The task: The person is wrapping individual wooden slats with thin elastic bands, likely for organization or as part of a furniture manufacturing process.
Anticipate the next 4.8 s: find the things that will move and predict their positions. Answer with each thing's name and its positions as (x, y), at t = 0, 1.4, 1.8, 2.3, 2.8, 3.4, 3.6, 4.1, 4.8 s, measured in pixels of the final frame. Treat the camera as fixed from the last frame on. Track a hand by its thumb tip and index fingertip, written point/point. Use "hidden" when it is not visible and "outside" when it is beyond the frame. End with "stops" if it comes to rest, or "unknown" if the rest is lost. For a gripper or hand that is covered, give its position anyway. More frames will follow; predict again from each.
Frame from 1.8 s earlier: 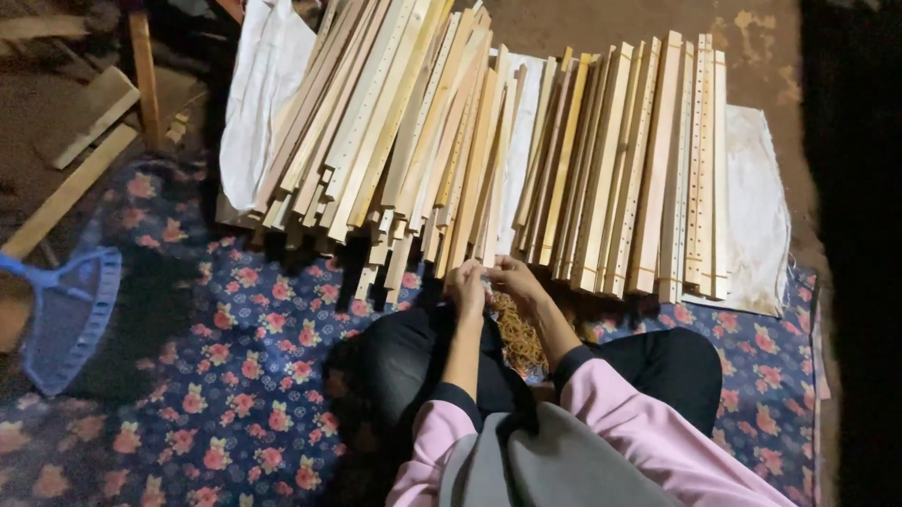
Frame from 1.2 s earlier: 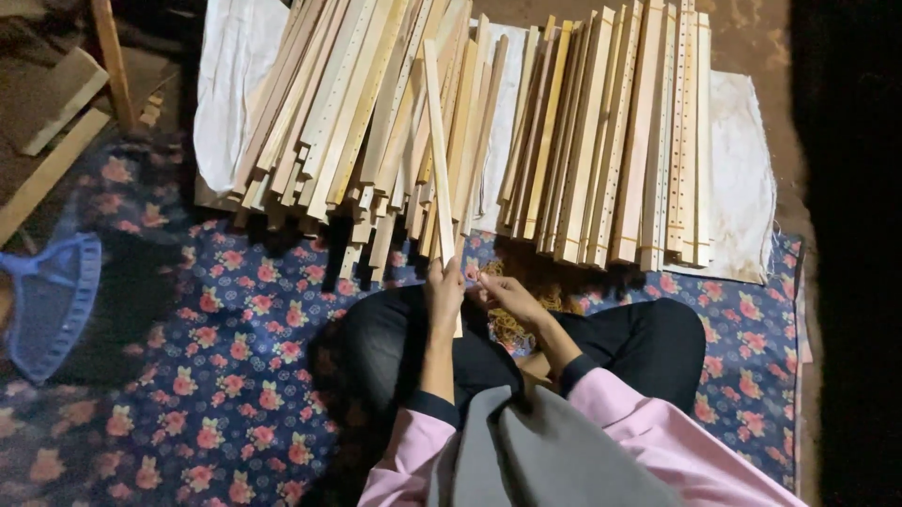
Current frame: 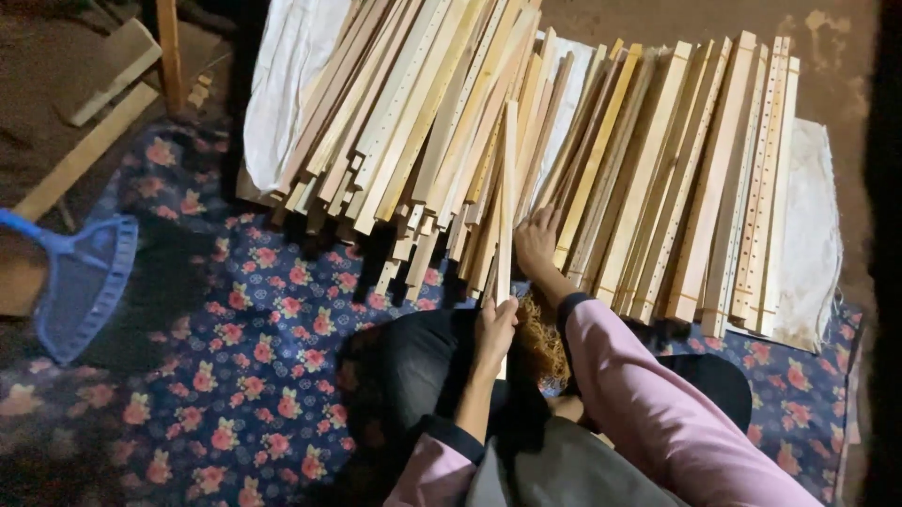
pale wooden slat: (506, 237) (501, 235) (501, 236) (499, 237) (496, 237) (499, 237) (502, 239) (500, 218) (499, 241)
greenish wooden slat: (571, 130) (570, 134) (565, 135) (571, 126) (552, 124) (556, 121) (545, 139) (508, 149) hidden
left hand: (514, 303)/(511, 308) (509, 301)/(507, 306) (508, 301)/(505, 305) (505, 301)/(505, 311) (503, 305)/(501, 309) (502, 305)/(492, 298) (501, 305)/(493, 296) (498, 323)/(488, 309) (500, 319)/(493, 308)
right hand: (528, 231)/(529, 216) (521, 219)/(535, 225) (525, 210)/(541, 200) (560, 188)/(556, 181) (540, 185)/(532, 177) (543, 189)/(534, 189) (528, 236)/(530, 234) (500, 257)/(486, 254) (509, 246)/(516, 236)

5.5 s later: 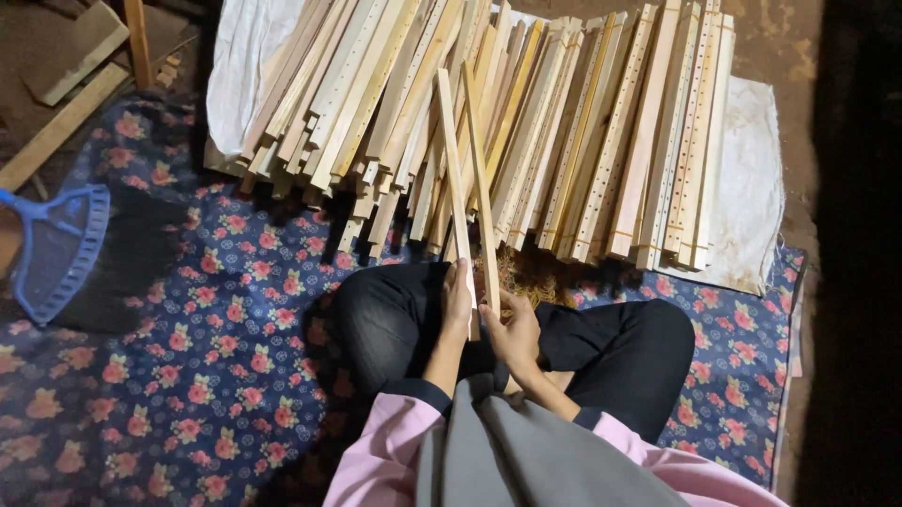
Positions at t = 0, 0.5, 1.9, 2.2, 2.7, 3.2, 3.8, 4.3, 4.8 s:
pale wooden slat: (459, 204) (461, 202) (478, 249) (440, 268) (440, 270) (443, 275) (440, 276) (435, 279) (412, 294)
yellowish wooden slat: (482, 190) (466, 192) (479, 257) (440, 273) (442, 273) (444, 277) (441, 278) (436, 281) (412, 297)
left hand: (464, 255)/(463, 257) (478, 257)/(479, 262) (381, 360)/(394, 336) (357, 324)/(351, 330) (475, 278)/(459, 246) (477, 272)/(464, 257) (473, 272)/(462, 258) (468, 278)/(453, 272) (447, 292)/(437, 281)
right hand: (482, 310)/(497, 292) (474, 312)/(490, 291) (510, 230)/(513, 212) (501, 232)/(504, 228) (503, 242)/(511, 238) (503, 246)/(510, 243) (502, 243)/(508, 241) (503, 247)/(510, 250) (503, 253)/(505, 250)

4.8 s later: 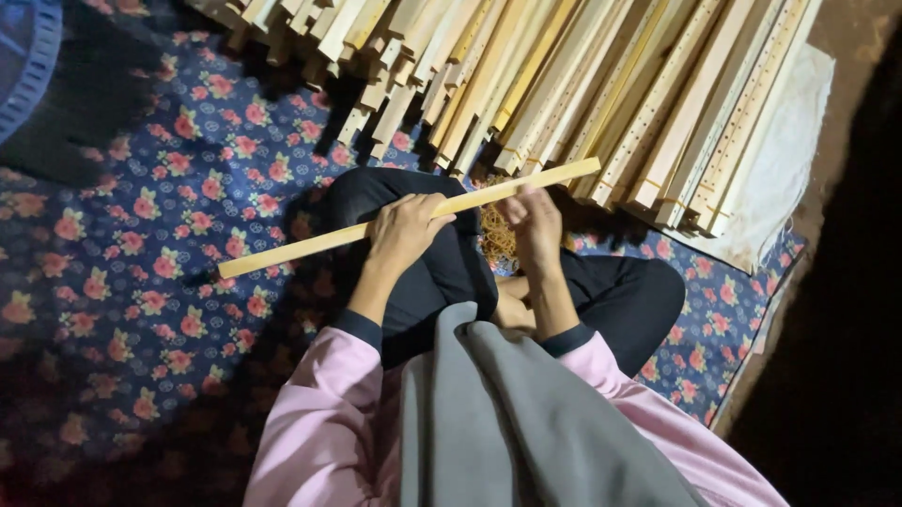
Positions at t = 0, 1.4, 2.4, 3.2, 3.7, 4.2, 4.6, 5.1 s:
pale wooden slat: (411, 215) (395, 223) (392, 227) (392, 228) (394, 229) (394, 231) (384, 231) (384, 230)
yellowish wooden slat: (411, 218) (395, 225) (393, 222) (392, 225) (395, 225) (394, 229) (384, 230) (384, 227)
thin rubber band: hidden (561, 197) (548, 211) (564, 216) (551, 215) (554, 227) (554, 227) (560, 236)
left hand: (452, 221)/(443, 206) (521, 202)/(499, 193) (542, 201)/(522, 216) (545, 212)/(522, 227) (544, 215)/(523, 227) (541, 211)/(523, 223) (540, 225)/(519, 237) (541, 234)/(518, 248)
right hand: (522, 190)/(523, 186) (555, 190)/(590, 174) (531, 213)/(534, 217) (583, 221)/(591, 198) (556, 226)/(544, 219) (578, 255)/(584, 233) (585, 236)/(578, 221) (553, 253)/(558, 224)

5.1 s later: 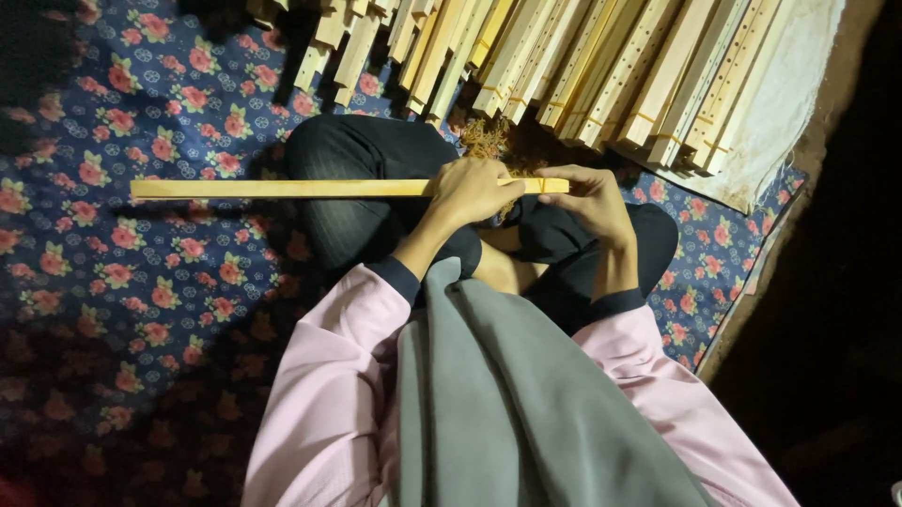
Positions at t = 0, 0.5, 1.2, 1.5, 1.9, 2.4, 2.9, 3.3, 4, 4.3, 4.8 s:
pale wooden slat: (350, 190) (345, 181) (354, 178) (320, 148) (342, 152) (367, 156) (354, 176) stops
yellowish wooden slat: (350, 187) (345, 178) (355, 169) (320, 139) (342, 149) (368, 161) (355, 179) stops
thin rubber band: (543, 186) (538, 185) (535, 188) (522, 187) (368, 206) (156, 232) (172, 255) (172, 255) (152, 224) (162, 235) (165, 243)
thin rubber band: hidden hidden hidden hidden hidden hidden hidden (515, 134) (563, 118) (517, 126) (524, 140)
left hand: (522, 185)/(497, 201) (511, 177)/(497, 159) (207, 168)/(215, 146) (177, 130)/(179, 92) unknown
right hand: (536, 205)/(541, 172) (536, 207)/(531, 180) (527, 200)/(529, 179) (531, 192)/(524, 173) (431, 181)/(428, 153) (524, 141)/(526, 139) (488, 112)/(499, 116) (519, 131)/(528, 126) (550, 128)/(576, 99) (516, 134)/(521, 123) (553, 186)/(557, 142)

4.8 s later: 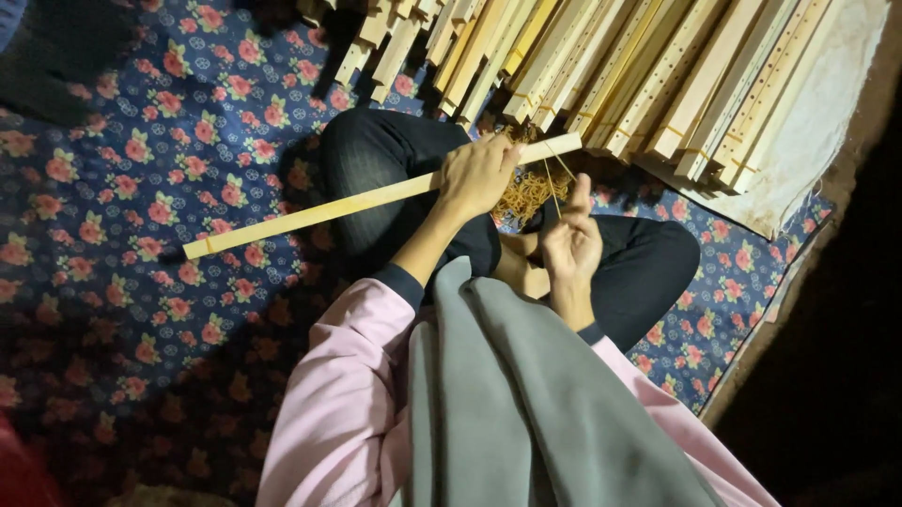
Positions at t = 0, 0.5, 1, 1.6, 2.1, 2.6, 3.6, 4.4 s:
pale wooden slat: (385, 196) (379, 198) (371, 198) (359, 183) (357, 75) outside (845, 28) (808, 43)
yellowish wooden slat: (385, 199) (378, 200) (368, 201) (355, 185) (379, 77) outside outside hidden
thin rubber band: (209, 245) (196, 223) (186, 210) (172, 169) outside hidden hidden hidden
thin rubber band: (555, 172) (553, 174) (552, 183) (544, 195) hidden hidden hidden hidden
left hand: (520, 149)/(506, 157) (522, 169)/(510, 175) (523, 175)/(508, 181) (519, 188)/(502, 192) (549, 215)/(535, 186) (759, 210)/(824, 165) (804, 132)/(833, 106) (463, 105)/(455, 86)
right hand: (581, 219)/(588, 176) (575, 172)/(575, 151) (542, 200)/(541, 172) (543, 215)/(542, 190) (538, 231)/(546, 225) (741, 212)/(786, 192) (789, 148)/(813, 126) (453, 69)/(466, 63)

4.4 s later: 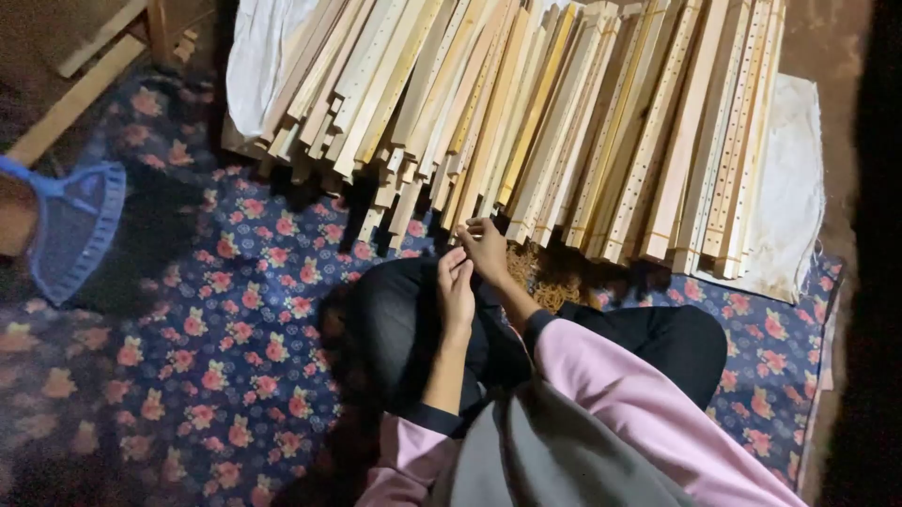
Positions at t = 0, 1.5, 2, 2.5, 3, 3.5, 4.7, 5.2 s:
tan wooden slat: (490, 124) (466, 196) (468, 203) (471, 201) (511, 227) (522, 252) (510, 330) (495, 331)
cream wooden slat: hidden (503, 104) (503, 104) (530, 82) (542, 201) (519, 252) (516, 336) (501, 337)
left hand: (470, 259)/(461, 246) (464, 263)/(453, 243) (466, 260)/(456, 243) (467, 258)/(459, 241) (491, 269)/(497, 270) (513, 299)/(489, 278) (459, 319)/(441, 325) (546, 341)/(567, 309)
right hand: (458, 232)/(468, 225) (475, 191)/(478, 165) (481, 185)/(484, 163) (510, 146)/(519, 122) (530, 301)/(525, 290) (517, 390)/(513, 380) (575, 312)/(596, 313) (604, 328)/(613, 315)

